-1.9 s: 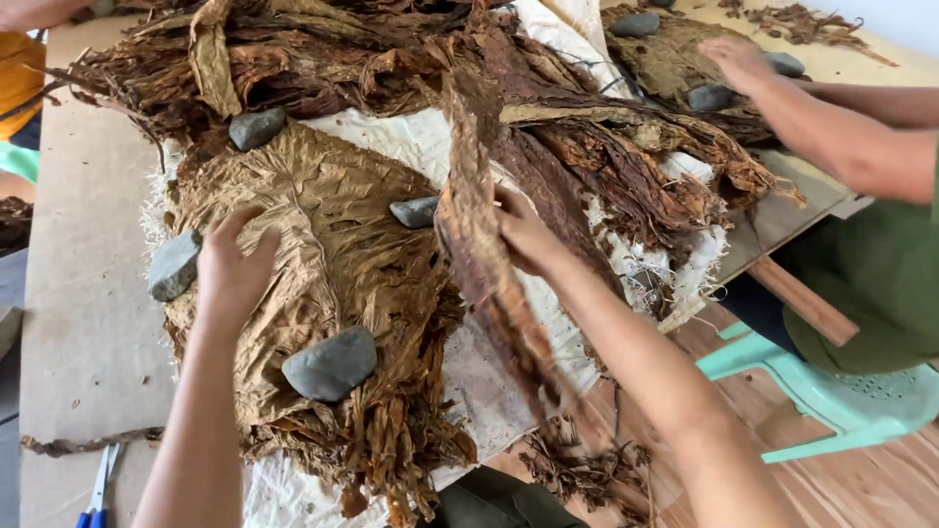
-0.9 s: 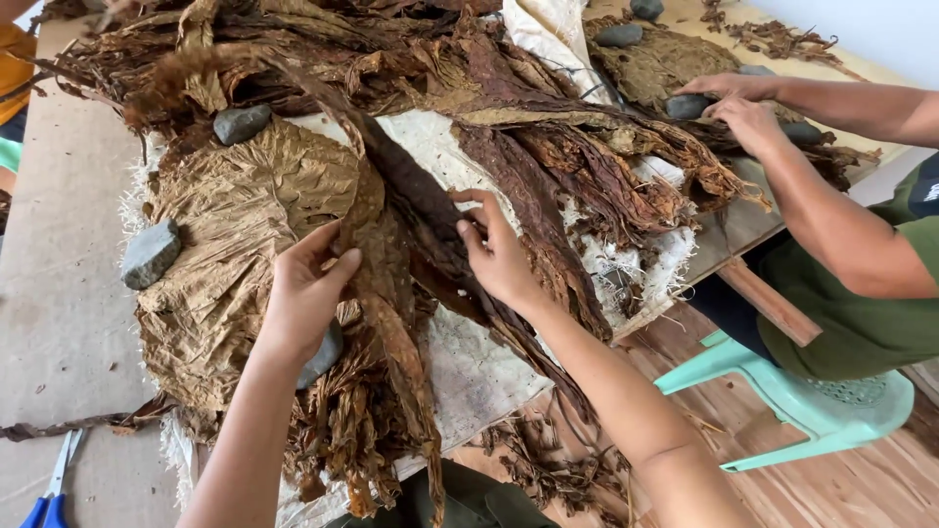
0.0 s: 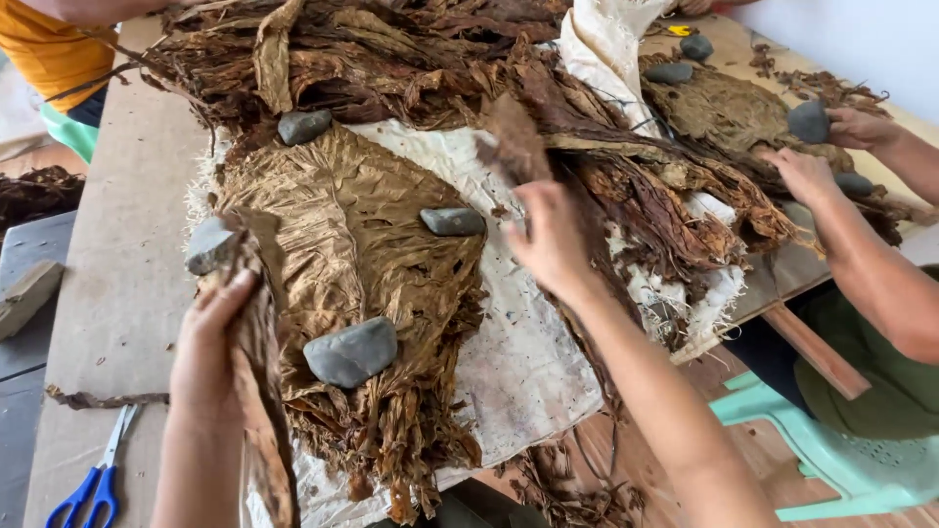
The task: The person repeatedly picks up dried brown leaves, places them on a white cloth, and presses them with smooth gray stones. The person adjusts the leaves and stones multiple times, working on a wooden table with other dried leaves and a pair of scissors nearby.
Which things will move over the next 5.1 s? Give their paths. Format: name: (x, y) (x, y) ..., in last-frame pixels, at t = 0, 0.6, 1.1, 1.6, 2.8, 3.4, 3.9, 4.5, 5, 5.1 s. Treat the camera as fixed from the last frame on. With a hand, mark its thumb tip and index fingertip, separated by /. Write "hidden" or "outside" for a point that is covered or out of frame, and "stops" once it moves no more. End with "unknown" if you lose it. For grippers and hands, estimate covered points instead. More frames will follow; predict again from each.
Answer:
broad tan-brown dried leaf: (255, 345) (327, 321) (297, 291) (327, 306) hidden (309, 210) (305, 240) (312, 246) (327, 245) (321, 248)
long dark reddish-brown dried leaf: (550, 220) (515, 261) stops
left hand: (261, 285)/(270, 281) (310, 298)/(322, 312) (216, 301)/(214, 296) (319, 330)/(309, 304) unknown
right hand: (507, 225)/(514, 194) (343, 335)/(338, 312) (370, 299)/(359, 296) (379, 260)/(401, 242) (350, 308)/(344, 270) (329, 256)/(321, 247) (320, 267)/(328, 225) (330, 262)/(323, 242) (376, 250)/(362, 240) (385, 248)/(365, 241)

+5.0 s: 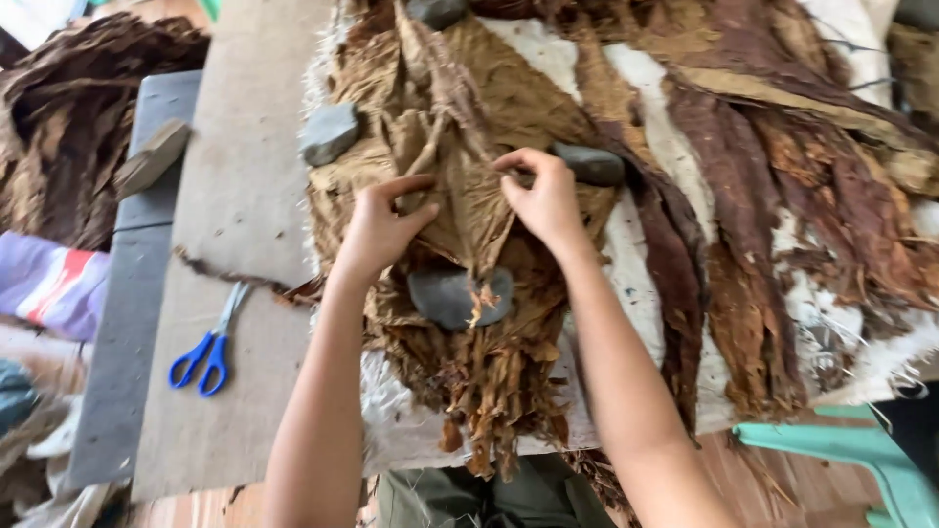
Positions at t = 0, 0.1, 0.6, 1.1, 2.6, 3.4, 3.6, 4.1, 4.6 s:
large smooth gray stone: (458, 296) (458, 296) (458, 296) (458, 296) (442, 298) (490, 254) (491, 280) (473, 300) (473, 300)
broad tan-brown dried leaf: (458, 161) (452, 164) (465, 170) (465, 172) (431, 153) (434, 175) (441, 185) (437, 193) (430, 169)
left hand: (443, 215)/(439, 180) (436, 218)/(444, 185) (429, 218)/(442, 194) (422, 217)/(408, 179) (449, 206)/(362, 99) (439, 273)/(426, 232) (429, 291)/(422, 247) (394, 214)/(395, 200) (395, 96)/(386, 98)
right hand: (504, 178)/(492, 163) (516, 178)/(496, 165) (533, 187)/(516, 179) (537, 196)/(513, 191) (441, 324)/(467, 279) (499, 270)/(490, 233) (495, 307)/(492, 259) (449, 217)/(463, 196) (436, 145)/(423, 114)

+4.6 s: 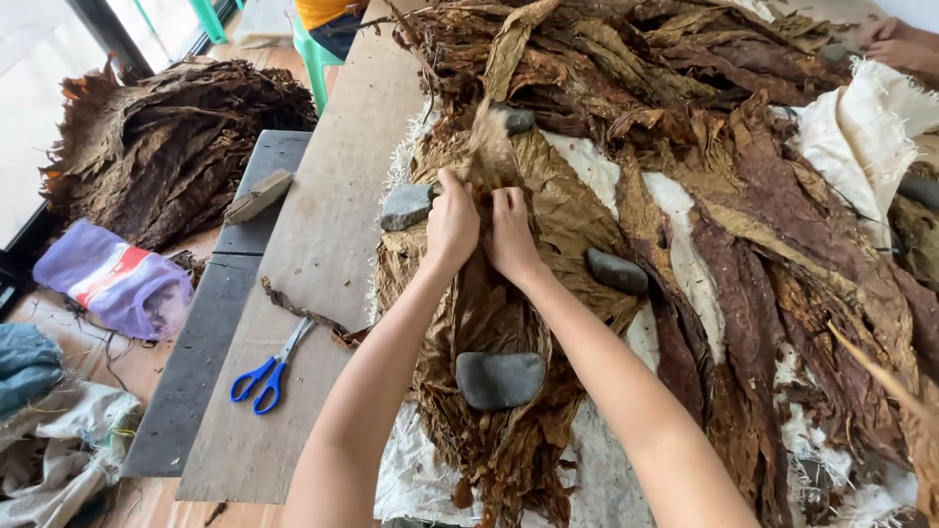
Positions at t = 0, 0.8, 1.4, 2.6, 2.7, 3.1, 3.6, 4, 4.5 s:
angular light gray stone: (406, 205) (406, 205) (406, 205) (417, 194) (396, 187) (439, 243) (426, 247) stops
broad tan-brown dried leaf: (484, 249) (489, 217) (495, 229) (475, 241) (475, 239) (477, 280) (511, 255) (522, 276) (530, 260)
left hand: (470, 188)/(461, 186) (448, 200)/(458, 196) (439, 242)/(449, 225) (421, 222)/(409, 179) (415, 220)/(387, 176) (445, 274)/(440, 223) (566, 308)/(527, 239) (600, 345)/(606, 339) (669, 341)/(675, 323)
right hand: (492, 229)/(486, 202) (520, 194)/(526, 162) (524, 196)/(537, 162) (432, 297)/(419, 277) (431, 297)/(419, 277) (461, 268)/(470, 265) (565, 210)/(556, 194) (591, 251)/(583, 233) (554, 246)/(551, 238)

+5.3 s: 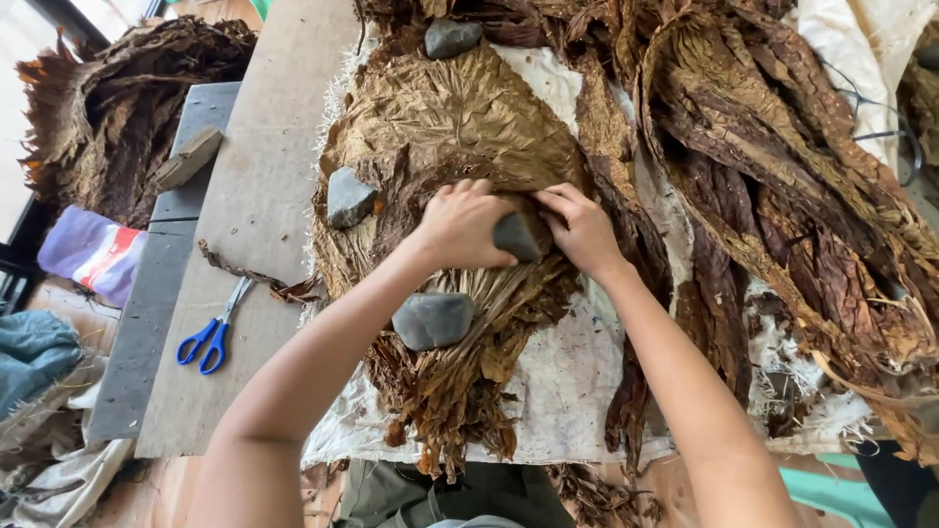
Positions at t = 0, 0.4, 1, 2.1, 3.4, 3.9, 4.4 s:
small rounded gray stone: (452, 38) (452, 38) (452, 38) (452, 38) (473, 67) (447, 67) (447, 67)
broad tan-brown dried leaf: (448, 227) (431, 227) (394, 197) (437, 169) (452, 186) (446, 168) (425, 214)
long dark reddish-brown dried leaf: (638, 249) (638, 249) (638, 249) (638, 249) (638, 249) (638, 249) (642, 229)
left hand: (515, 268)/(509, 220) (468, 212)/(480, 199) (370, 169)/(365, 116) (452, 31)/(444, 41) (479, 76)/(467, 53) (503, 131)/(484, 108) (475, 122)/(475, 104)
right hand: (541, 211)/(532, 198) (539, 206)/(528, 197) (404, 136)/(410, 103) (490, 47)/(494, 64) (490, 87)/(499, 94) (515, 110)/(519, 97) (641, 168)/(655, 159)

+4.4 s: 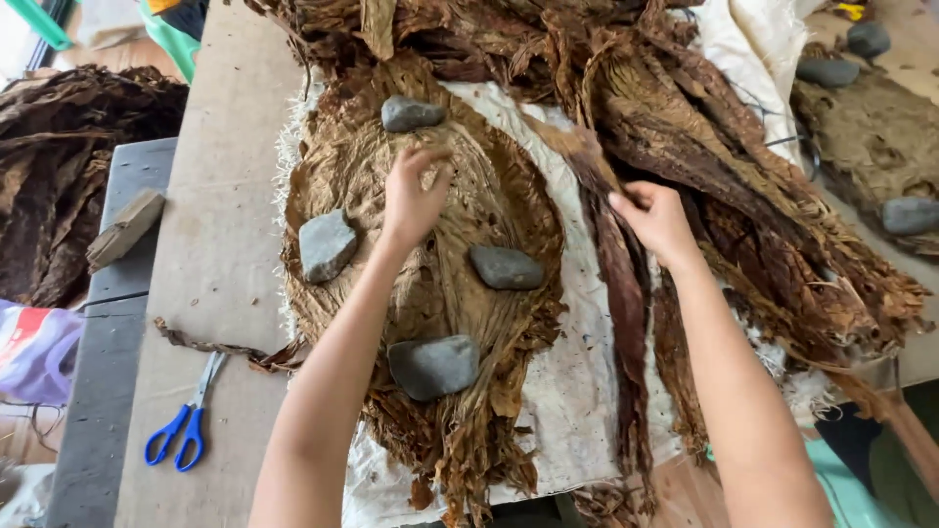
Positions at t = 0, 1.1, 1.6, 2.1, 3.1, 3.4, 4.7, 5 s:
long dark reddish-brown dried leaf: (616, 249) (446, 224) (432, 152) (412, 172) (375, 191) (342, 178) (402, 193) (405, 191)
left hand: (452, 168)/(450, 151) (381, 172)/(381, 157) (426, 174)/(428, 169) (391, 167)/(390, 170) (342, 176)/(335, 173) (325, 167)/(287, 120) (414, 222)/(403, 172) (424, 231)/(421, 179)
right hand: (609, 196)/(618, 186) (535, 169)/(553, 136) (436, 174)/(451, 163) (459, 148)/(453, 140) (452, 154)/(446, 148) (381, 237)/(375, 177) (428, 204)/(426, 156) (442, 206)/(436, 165)

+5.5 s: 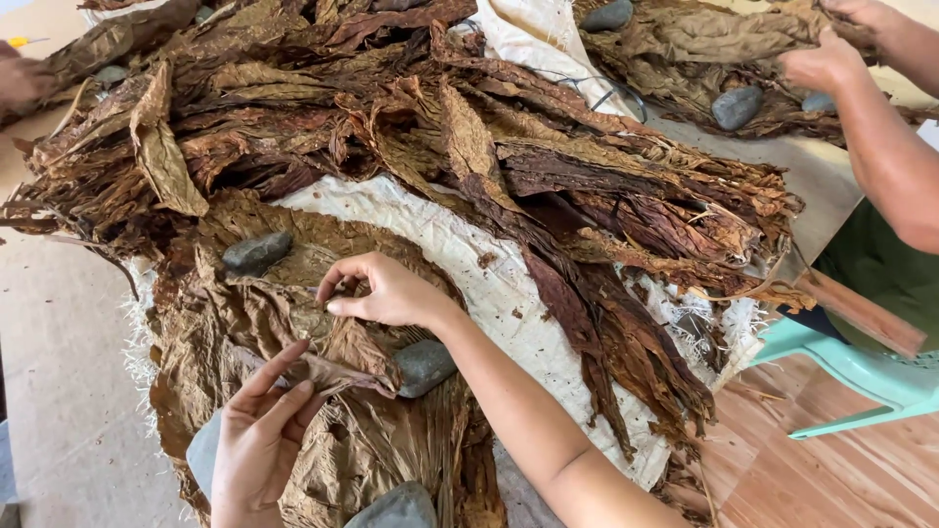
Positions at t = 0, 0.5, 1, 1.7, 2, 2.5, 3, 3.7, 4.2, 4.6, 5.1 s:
large smooth gray stone: (390, 509) (390, 509) (390, 509) (407, 425) (361, 474) (386, 506) (394, 501) stops
long dark reddish-brown dried leaf: (286, 340) (297, 361) (284, 366) (266, 404) (308, 404) (295, 413) (317, 392) (337, 381) (272, 363) (317, 361) (312, 366)
left hand: (306, 390)/(297, 347) (277, 439)/(283, 396) (330, 427)/(244, 414) (386, 484)/(239, 441) (424, 491)/(329, 467) outside/(329, 498) (269, 371)/(257, 369) (158, 384)/(209, 372) (219, 359)/(211, 380) (229, 371)/(226, 369) (191, 384)/(190, 369)
right hand: (327, 313)/(319, 304) (374, 350)/(347, 369) (382, 451)/(379, 432) (422, 448)/(370, 403) (365, 476)/(348, 463) (384, 525)/(381, 476) (294, 361)/(295, 341) (343, 267)/(369, 246) (276, 318)/(274, 309) (356, 262)/(360, 279) (362, 278)/(365, 297)

